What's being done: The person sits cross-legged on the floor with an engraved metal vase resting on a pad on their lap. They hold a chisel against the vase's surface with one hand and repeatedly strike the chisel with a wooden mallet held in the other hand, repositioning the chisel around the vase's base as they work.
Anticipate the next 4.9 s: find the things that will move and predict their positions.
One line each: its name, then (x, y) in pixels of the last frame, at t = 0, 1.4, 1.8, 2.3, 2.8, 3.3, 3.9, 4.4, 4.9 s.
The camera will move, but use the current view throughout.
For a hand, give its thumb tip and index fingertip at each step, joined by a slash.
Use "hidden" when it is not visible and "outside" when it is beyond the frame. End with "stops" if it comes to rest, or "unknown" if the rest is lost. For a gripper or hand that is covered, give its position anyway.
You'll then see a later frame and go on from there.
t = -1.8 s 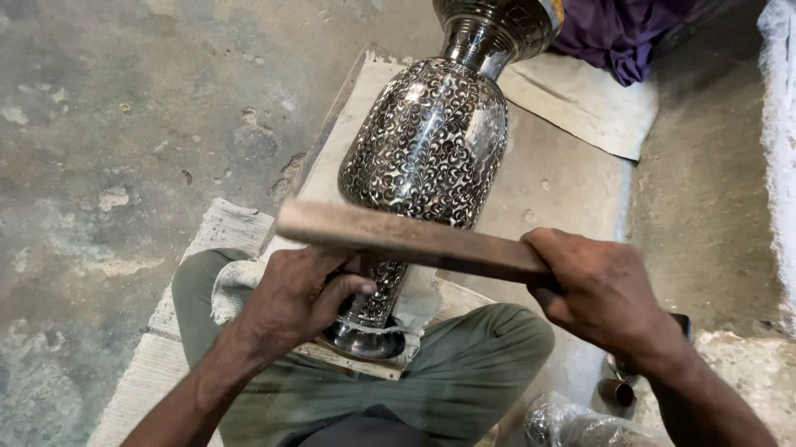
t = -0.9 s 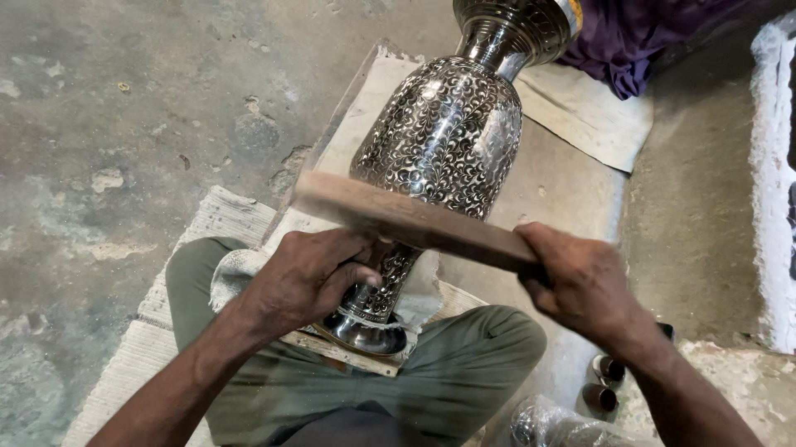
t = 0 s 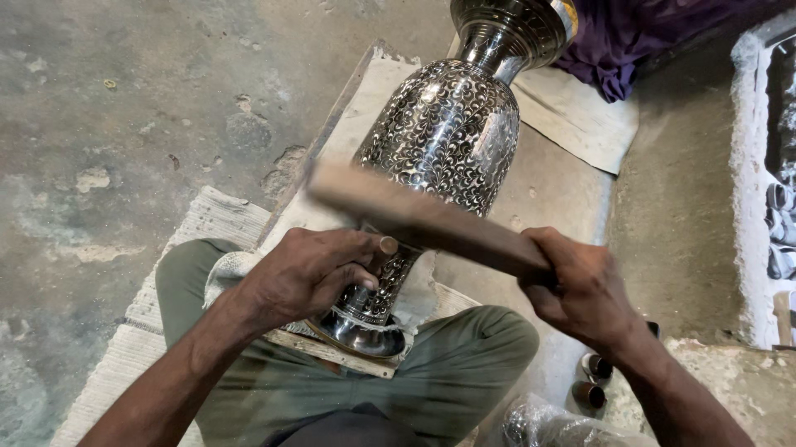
wooden mallet stick: (435, 226) (467, 129) (392, 213) (391, 212) (415, 183) (420, 223) (427, 200) (383, 198) (369, 199)
small metal chisel: (382, 256) (360, 239) (351, 240) (355, 243) (363, 245) (368, 249) (347, 232) (340, 241) (343, 243)
left hand: (369, 274)/(386, 249) (358, 264)/(360, 220) (356, 266)/(357, 220) (359, 269)/(364, 219) (353, 266)/(365, 227) (348, 261)/(378, 230) (358, 254)/(356, 220) (353, 270)/(344, 223) (354, 271)/(350, 230)
right hand: (524, 275)/(525, 243) (511, 255)/(533, 217) (496, 260)/(492, 226) (498, 258)/(493, 230) (511, 267)/(512, 246) (518, 273)/(520, 250) (521, 261)/(518, 229) (494, 254)/(501, 244) (496, 245)/(503, 231)

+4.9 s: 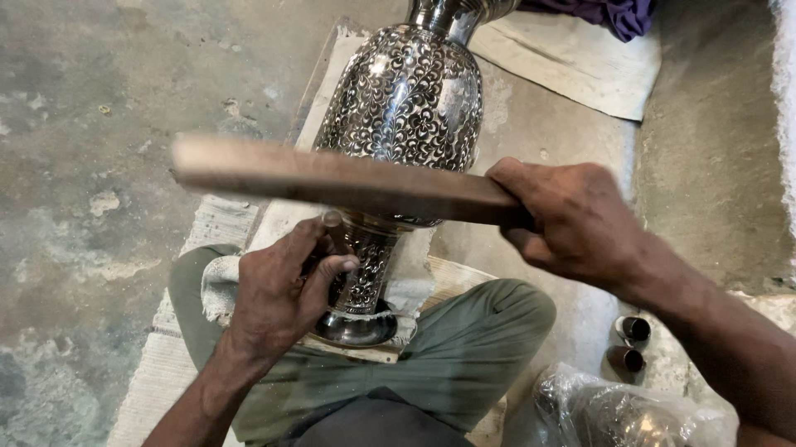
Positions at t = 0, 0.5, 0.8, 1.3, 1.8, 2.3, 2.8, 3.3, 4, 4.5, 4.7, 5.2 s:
wooden mallet stick: (358, 185) (352, 151) (369, 198) (389, 121) (403, 170) (437, 139) (415, 177) (404, 204) (391, 224) (417, 192) (402, 220) (429, 178)
small metal chisel: (336, 233) (339, 235) (343, 239) (346, 226) (300, 223) (351, 228) (336, 251) (342, 254) (349, 261) (348, 249) (344, 251) (348, 267)
left hand: (351, 260)/(341, 219) (352, 260)/(341, 224) (355, 262)/(346, 235) (355, 253)/(347, 211) (334, 246)/(322, 220) (359, 256)/(349, 214) (344, 279)/(339, 227) (350, 282)/(344, 237) (355, 283)/(355, 260) (354, 276)/(351, 229) (355, 277)/(347, 253) (355, 294)/(351, 251)
right hand: (497, 216)/(502, 201) (495, 217)/(497, 206) (505, 216)/(505, 207) (512, 209)/(516, 190) (523, 236)/(522, 207) (519, 243)/(528, 216) (500, 258)/(508, 224) (510, 250)/(516, 231) (516, 242)/(515, 226) (515, 233)/(522, 206) (522, 260)/(513, 224) (490, 258)/(504, 241)

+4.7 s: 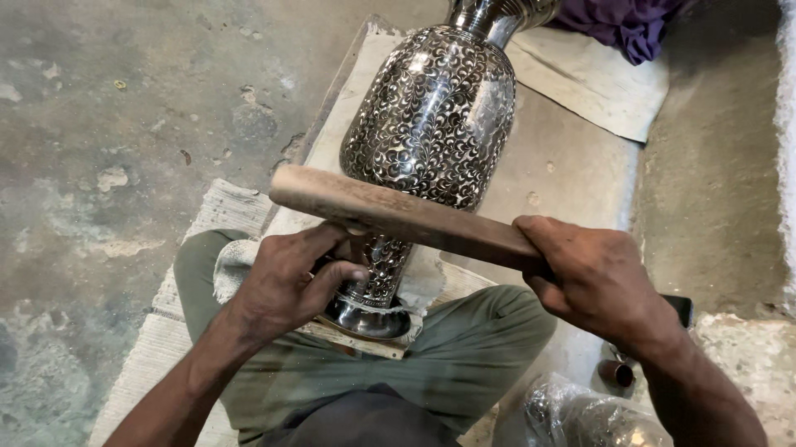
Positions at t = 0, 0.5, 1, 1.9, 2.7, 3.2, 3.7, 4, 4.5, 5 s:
wooden mallet stick: (413, 220) (442, 180) (389, 242) (397, 242) (441, 211) (535, 159) (400, 238) (401, 232) (401, 244) (404, 246)
small metal chisel: (356, 246) (359, 262) (351, 272) (357, 273) (359, 271) (365, 263) (360, 267) (364, 266) (364, 271) (364, 273)
left hand: (365, 272)/(359, 248) (364, 289)/(364, 246) (357, 290)/(350, 261) (351, 291)/(355, 255) (322, 295)/(355, 244) (355, 290)/(361, 254) (355, 292)/(363, 250) (355, 288)/(365, 249) (343, 289)/(366, 251) (331, 296)/(355, 271)
right hand: (529, 268)/(523, 232) (497, 263)/(511, 248) (508, 267)/(508, 248) (499, 265)/(504, 253) (503, 275)/(509, 261) (503, 273)/(523, 259) (507, 280)/(507, 253) (502, 275)/(504, 248) (506, 284)/(506, 251) (506, 287)/(511, 240)

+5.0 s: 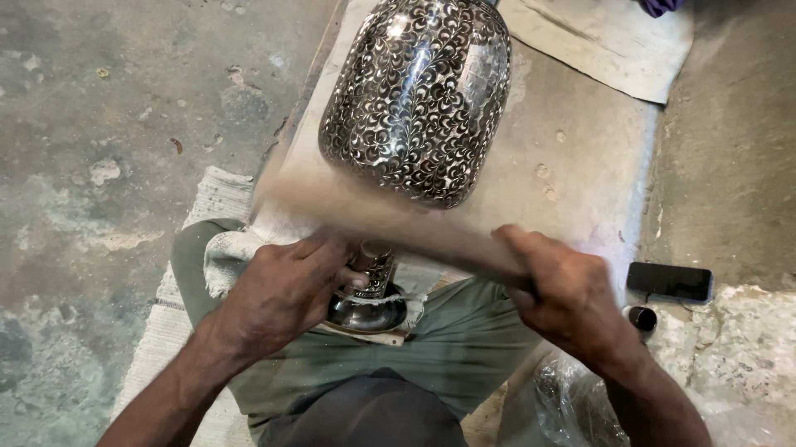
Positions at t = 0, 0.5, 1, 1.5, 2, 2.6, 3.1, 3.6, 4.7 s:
wooden mallet stick: (404, 228) (402, 243) (406, 198) (401, 238) (436, 183) (646, 223) (483, 254) (528, 254) (507, 230)
small metal chisel: (363, 258) (354, 261) (355, 247) (353, 257) (363, 260) (363, 268) (377, 274) (384, 271) (376, 267)
left hand: (330, 282)/(353, 256) (356, 274)/(354, 241) (349, 273)/(353, 228) (358, 276)/(352, 250) (346, 284)/(358, 245) (351, 290)/(366, 254) (363, 289)/(377, 248) (349, 288)/(382, 253) (355, 290)/(373, 256)
right hand: (512, 267)/(516, 219) (514, 301)/(538, 237) (513, 300)/(554, 236) (510, 311)/(533, 260) (518, 312)/(580, 262) (507, 282)/(517, 254) (538, 254)/(543, 238) (556, 257)/(555, 228) (579, 241)/(569, 206)

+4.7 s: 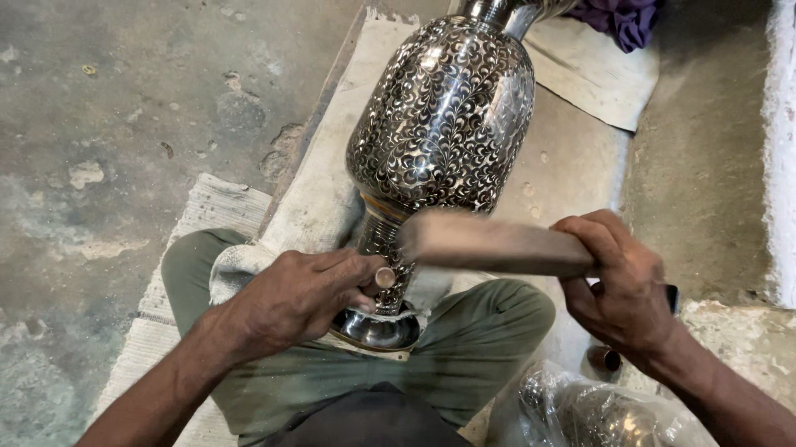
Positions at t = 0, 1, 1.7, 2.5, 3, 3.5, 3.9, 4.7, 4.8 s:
wooden mallet stick: (504, 246) (461, 245) (445, 227) (481, 209) (441, 227) (339, 194) (306, 201) (313, 243) (349, 254)
small metal chisel: (379, 281) (351, 281) (340, 272) (338, 262) (323, 290) (330, 270) (323, 278) (326, 285) (326, 286)
left hand: (358, 303)/(378, 270) (353, 295)/(359, 271) (340, 287)/(346, 265) (362, 276)/(337, 244) (360, 277)/(331, 261) (363, 281)/(340, 262) (355, 289)/(318, 258) (347, 294)/(332, 271) (342, 294)/(320, 265)
right hand: (571, 258)/(563, 225) (556, 254)/(550, 217) (554, 239)/(543, 210) (576, 254)/(577, 221) (588, 208)/(584, 177) (568, 215)/(571, 201) (545, 212)/(549, 200) (496, 216)/(503, 209) (498, 222)/(497, 216)

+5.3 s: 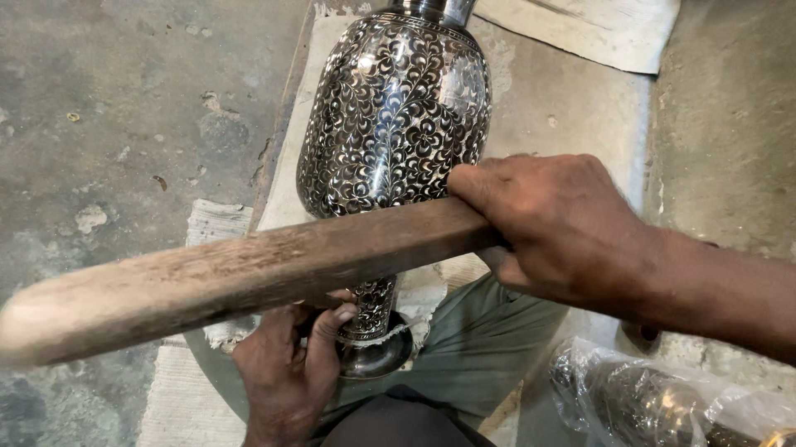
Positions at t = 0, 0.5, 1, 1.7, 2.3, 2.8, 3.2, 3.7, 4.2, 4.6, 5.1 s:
wooden mallet stick: (261, 269) (345, 252) (378, 257) (309, 239) (300, 262) (376, 252) (396, 253) (434, 324) (444, 319) (439, 298) (433, 288)
small metal chisel: (323, 302) (319, 297) (315, 295) (310, 293) hidden hidden hidden (314, 309) (304, 306) hidden hidden
engraved metal vase: (393, 132) (393, 132) (393, 132) (393, 132) (393, 132) (393, 132) (381, 133) (351, 135) stops
left hand: (343, 307)/(326, 291) (340, 295)/(318, 287) (348, 299)/(320, 271) (348, 289)/(306, 270) (344, 293)/(318, 282) (344, 296)/(316, 269) (342, 300)/(284, 266) (281, 310)/(309, 298) (301, 292)/(315, 282) (338, 317)/(322, 290) (328, 330)/(319, 308)
right hand: (480, 219)/(488, 208) (493, 201)/(487, 192) (555, 201)/(562, 181) (559, 199)/(567, 180) (512, 196)/(528, 191) (525, 207)/(537, 197) (549, 210)/(562, 192) (575, 249)/(576, 230) (559, 235)/(578, 214) (572, 235)/(578, 221) (557, 233)/(564, 223)

